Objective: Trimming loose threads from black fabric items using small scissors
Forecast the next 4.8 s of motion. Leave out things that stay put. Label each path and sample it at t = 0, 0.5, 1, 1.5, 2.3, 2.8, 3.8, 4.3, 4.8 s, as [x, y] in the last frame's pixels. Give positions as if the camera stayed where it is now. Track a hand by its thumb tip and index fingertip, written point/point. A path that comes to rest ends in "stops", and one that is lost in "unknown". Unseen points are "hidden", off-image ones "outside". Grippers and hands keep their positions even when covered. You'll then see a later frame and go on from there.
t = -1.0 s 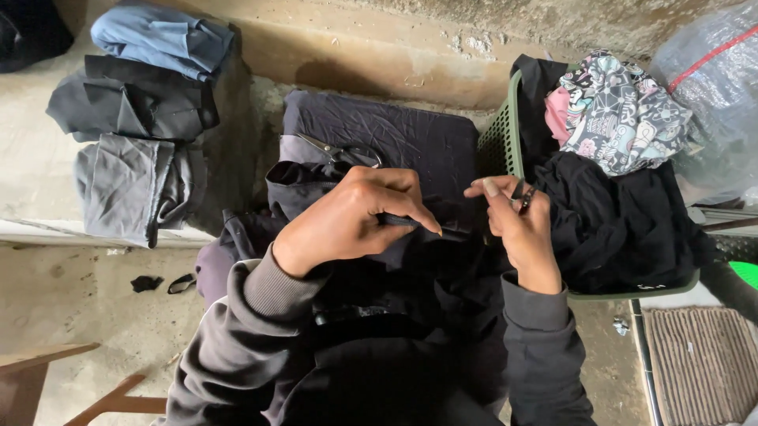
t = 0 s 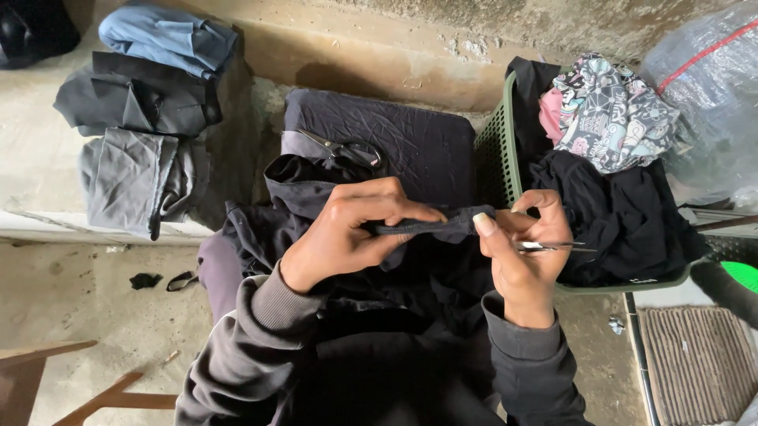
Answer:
black fabric garment: [397, 266] [395, 293] [403, 300] [408, 212] [404, 182] [410, 153] [409, 179] [409, 179] [408, 185]
small metal thread snips: [545, 246] [555, 284] [598, 271] [570, 141] [530, 144] hidden hidden hidden [509, 150]
left hand: [426, 232]/[434, 224] [421, 264]/[424, 255] [469, 265]/[473, 230] [460, 146]/[472, 122] [446, 108]/[451, 100] [436, 117]/[444, 107] [444, 124]/[454, 123] [445, 125]/[455, 123] [452, 118]/[460, 112]
right hand: [477, 222]/[509, 209] [491, 246]/[511, 227] [516, 230]/[515, 209] [498, 135]/[502, 126] [477, 123]/[485, 117] [501, 126]/[476, 126] [485, 142]/[476, 141] [484, 140]/[477, 141] [474, 145]/[470, 126]

